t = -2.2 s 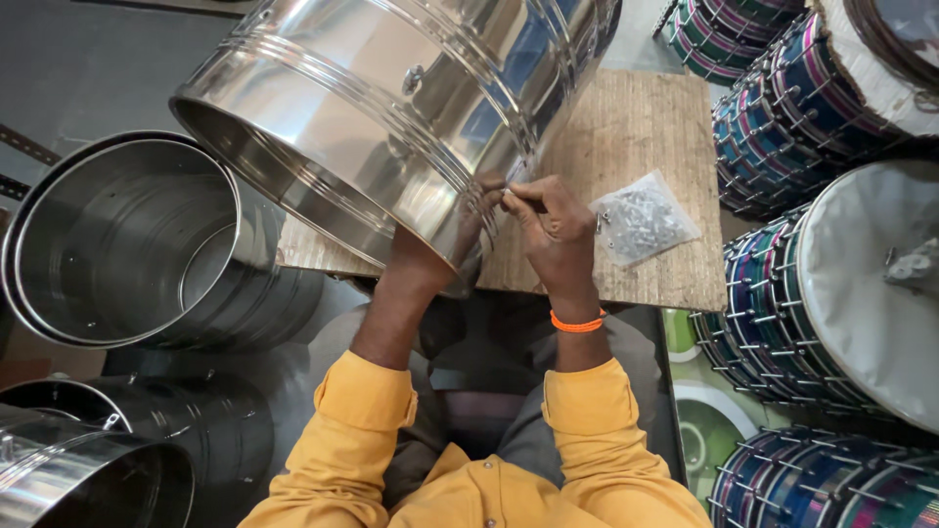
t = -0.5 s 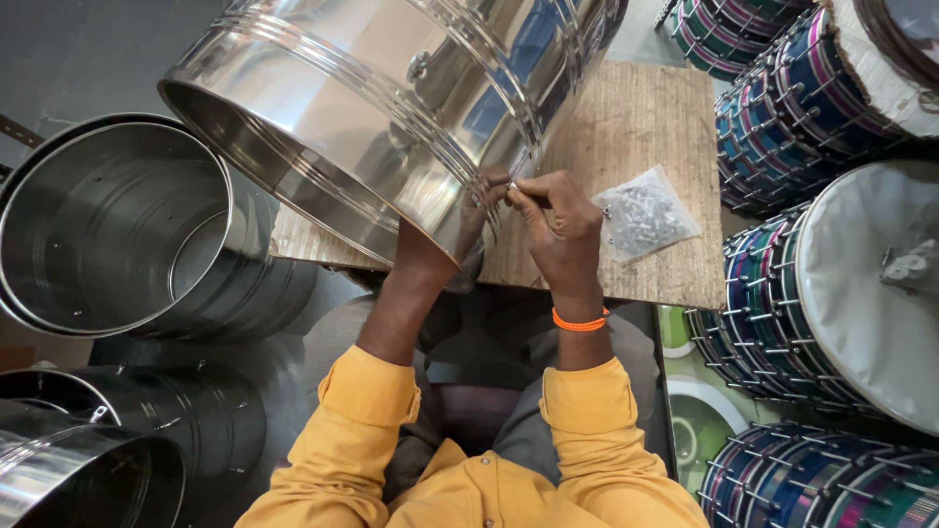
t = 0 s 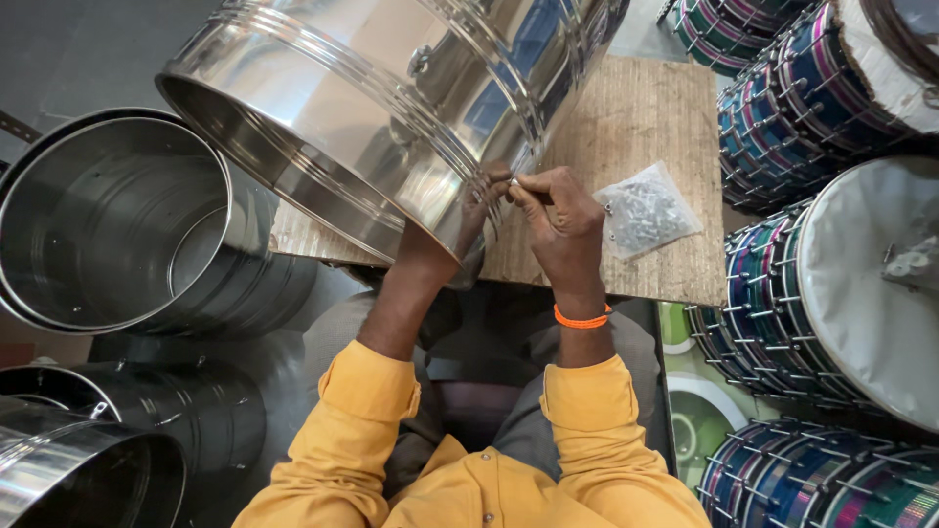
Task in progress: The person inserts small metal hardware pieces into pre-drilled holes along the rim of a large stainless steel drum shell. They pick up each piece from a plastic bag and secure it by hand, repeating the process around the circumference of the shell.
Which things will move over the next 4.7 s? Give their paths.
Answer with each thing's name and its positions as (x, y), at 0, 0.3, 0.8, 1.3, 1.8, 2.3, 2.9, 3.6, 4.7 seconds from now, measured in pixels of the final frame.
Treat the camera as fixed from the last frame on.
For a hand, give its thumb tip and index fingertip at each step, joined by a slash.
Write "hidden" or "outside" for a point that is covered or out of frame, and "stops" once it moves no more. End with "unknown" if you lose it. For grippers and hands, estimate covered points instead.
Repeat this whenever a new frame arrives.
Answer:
large stainless steel drum shell: (399, 106) (401, 104) (398, 103) (402, 104) (404, 106) (407, 105) (424, 94) (419, 93) (366, 98)
small metal eye bolt: (514, 180) (516, 181) (514, 179) (515, 183) (513, 186) (510, 188) (523, 191) (522, 184) (497, 200)
left hand: (501, 190)/(505, 172) (491, 194)/(499, 176) (492, 193)/(499, 173) (493, 199)/(501, 178) (492, 199)/(502, 177) (493, 196)/(505, 176) (510, 257)/(507, 188) (496, 240)/(487, 191) (474, 263)/(468, 195)
right hand: (514, 189)/(522, 181) (516, 188)/(526, 181) (515, 189)/(525, 182) (515, 191)/(526, 181) (514, 191)/(524, 181) (521, 189)/(523, 176) (532, 197)/(537, 186) (524, 191)/(536, 187) (483, 213)/(506, 199)

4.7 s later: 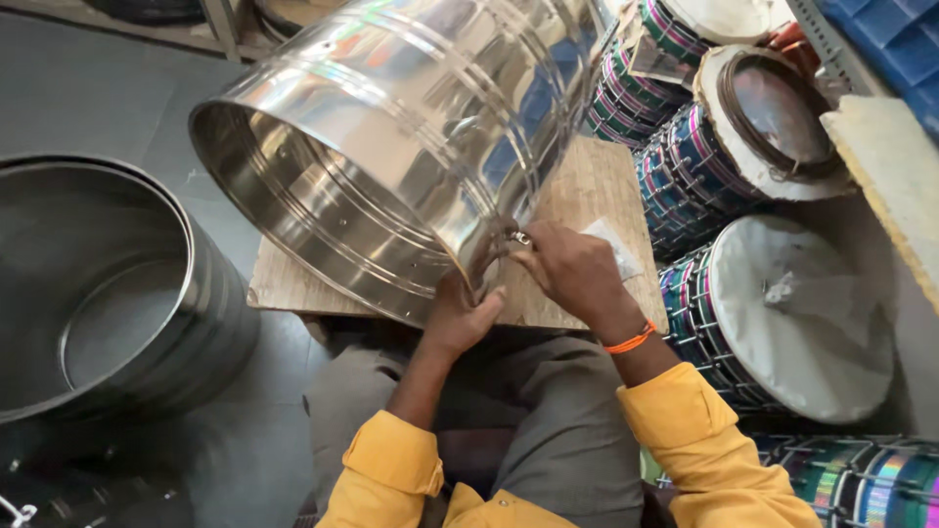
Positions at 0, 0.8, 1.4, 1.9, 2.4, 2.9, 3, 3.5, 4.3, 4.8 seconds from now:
large stainless steel drum shell: (411, 147) (408, 160) (401, 174) (409, 168) (394, 161) (406, 155) (418, 151) stops
small metal eye bolt: (519, 238) (523, 241) (548, 218) (540, 181) (540, 187) (535, 165) (554, 167) (562, 176) stops
small metal eye bolt: hidden hidden (580, 246) (580, 243) (580, 240) (546, 259) (548, 261) (547, 287) stops
left hand: (503, 293)/(496, 233) (504, 297)/(510, 232) (521, 286)/(486, 289) (512, 265)/(503, 246) (516, 277)/(500, 250) (485, 261)/(471, 268) (480, 263)/(465, 260) (546, 296)/(544, 279) (539, 293)/(538, 279) (533, 290)/(532, 281)
right hand: (518, 248)/(533, 236) (532, 235)/(533, 260) (628, 251)/(624, 251) (577, 253)/(588, 248) (585, 244)/(580, 238) (560, 265)/(550, 254) (563, 264)/(553, 255) (559, 288)/(554, 279) (559, 291)/(560, 285) (554, 291)/(557, 278)

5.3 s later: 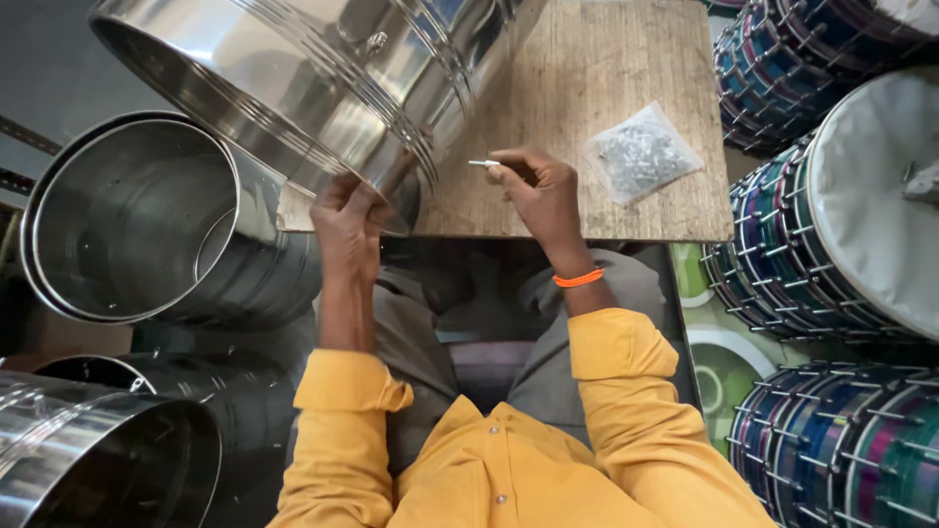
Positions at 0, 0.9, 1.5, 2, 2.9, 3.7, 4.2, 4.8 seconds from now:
large stainless steel drum shell: (323, 76) (325, 67) (297, 74) (305, 87) (300, 87) (305, 85) (277, 92) (315, 89)
small metal eye bolt: (376, 41) (355, 27) (319, 42) (339, 51) (307, 31) (325, 40) (274, 44) (331, 42)
small metal eye bolt: (484, 163) (462, 141) (426, 168) (407, 178) (390, 171) (394, 178) (391, 178) (403, 178)
left hand: (367, 183)/(363, 177) (435, 160)/(450, 143) (425, 180)/(423, 156) (439, 181)/(434, 163) (419, 173)/(428, 153) (423, 179)/(425, 155) (399, 179)/(408, 164) (422, 177)/(434, 153)
right hand: (494, 168)/(493, 156) (473, 147)/(475, 134) (437, 174)/(437, 163) (419, 185)/(416, 170) (404, 179)/(397, 156) (395, 189)/(407, 172) (387, 187)/(409, 176) (400, 185)/(420, 197)

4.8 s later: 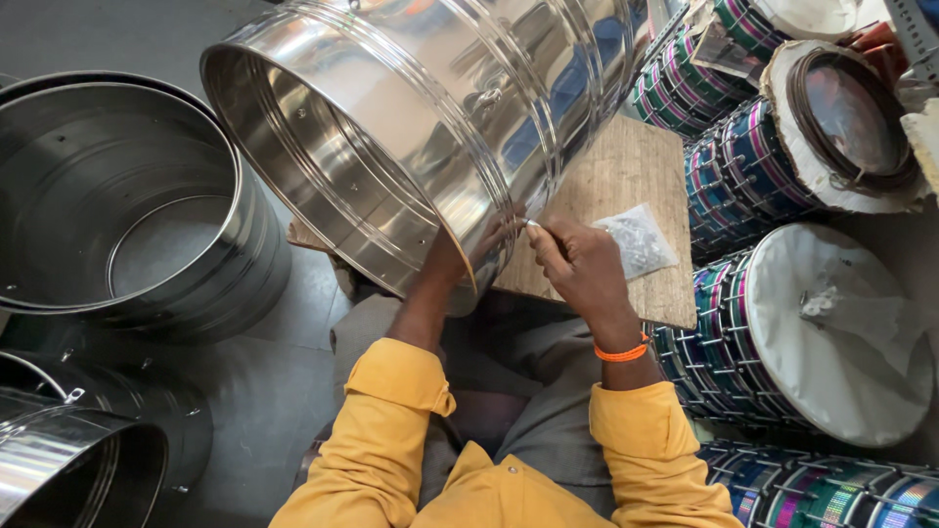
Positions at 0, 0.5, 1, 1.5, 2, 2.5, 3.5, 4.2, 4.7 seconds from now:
small metal eye bolt: (489, 98) (484, 87) (486, 78) (487, 81) (495, 86) (490, 87) (488, 91) (493, 96) (489, 89)
right hand: (531, 228)/(538, 242) (531, 227)/(531, 241) (531, 222)/(531, 234) (532, 225)/(532, 236) (537, 223)/(537, 235) (535, 226)/(536, 237) (539, 226)/(543, 237) (539, 225)/(542, 235) (536, 231)/(551, 220)

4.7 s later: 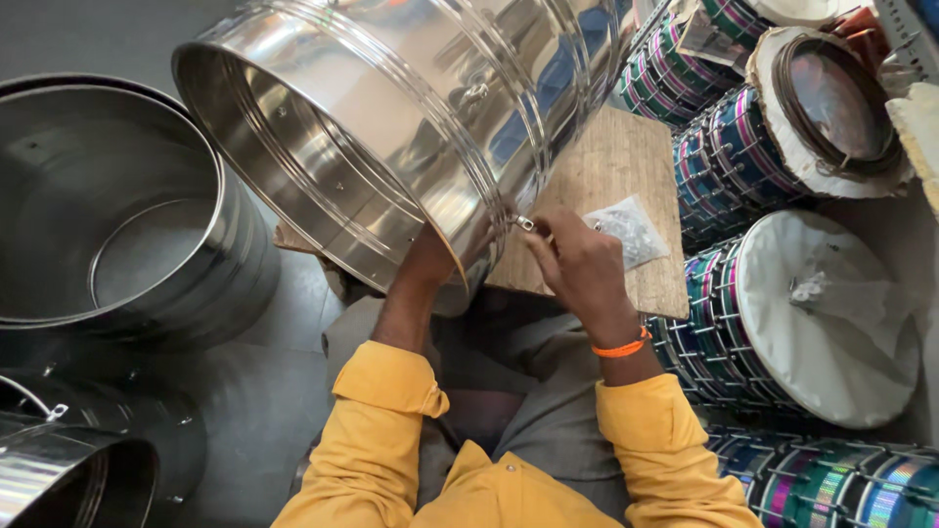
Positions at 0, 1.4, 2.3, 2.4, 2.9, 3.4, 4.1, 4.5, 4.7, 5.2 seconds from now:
large stainless steel drum shell: (405, 125) (403, 127) (401, 135) (402, 137) (408, 135) (439, 127) (522, 122) (487, 121) (452, 115) (411, 97)
small metal eye bolt: (475, 94) (469, 82) (468, 87) (470, 88) (467, 71) (455, 59) hidden hidden hidden hidden
small metal eye bolt: (524, 223) (513, 217) (506, 220) (507, 224) (530, 210) (568, 182) (640, 142) (579, 114) (538, 84) (484, 80)
left hand: (496, 219)/(507, 206) (493, 218)/(505, 198) (488, 207)/(510, 204) (502, 219)/(512, 201) (501, 224)/(506, 203) (492, 234)/(494, 217) (524, 243)/(528, 228) (463, 213)/(462, 198) (458, 227)/(456, 213) (434, 243)/(427, 223)
right hand: (526, 235)/(541, 224) (522, 224)/(529, 213) (523, 219)/(521, 237) (519, 223)/(524, 245) (554, 212)/(526, 227) (480, 306)/(506, 277) (517, 281)/(553, 249) (584, 244)/(582, 239) (623, 231)/(621, 223) (606, 225)/(606, 221)

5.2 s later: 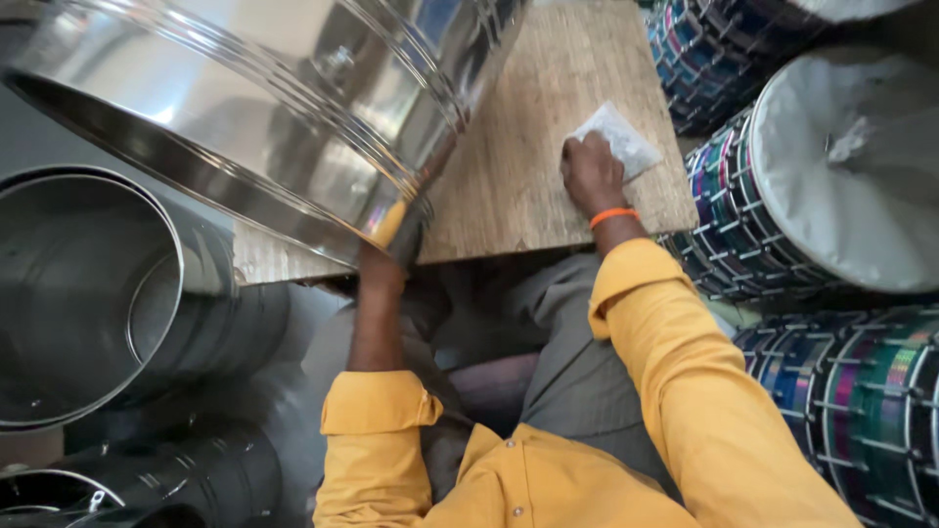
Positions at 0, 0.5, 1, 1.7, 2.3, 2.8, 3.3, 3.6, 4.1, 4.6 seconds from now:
large stainless steel drum shell: (286, 103) (320, 124) (375, 112) (375, 112) (375, 112) (375, 112) (375, 112) (375, 112) (375, 112) (291, 135)
small metal eye bolt: (337, 60) (403, 121) (483, 137) (483, 137) (483, 137) (483, 137) (483, 137) hidden hidden hidden
small metal eye bolt: (564, 160) (547, 171) (526, 185) (473, 288) (479, 278) (468, 282) (461, 290) (474, 278) (490, 250) (501, 228)
left hand: (395, 236)/(383, 216) (390, 218)/(385, 201) (404, 246)/(415, 245) (460, 295)/(460, 282) (456, 295)/(452, 277) (462, 294)/(459, 279) (451, 295)/(451, 281) (449, 287)/(453, 283) (291, 239)/(316, 247) (363, 219)/(350, 222)
right hand: (567, 160)/(568, 155) (568, 176)/(578, 164) (528, 195)/(519, 186) (476, 295)/(474, 280) (471, 280)/(470, 271) (467, 279)/(463, 276) (469, 283)/(463, 277) (475, 290)/(460, 257) (491, 251)/(486, 236) (498, 227)/(493, 219)

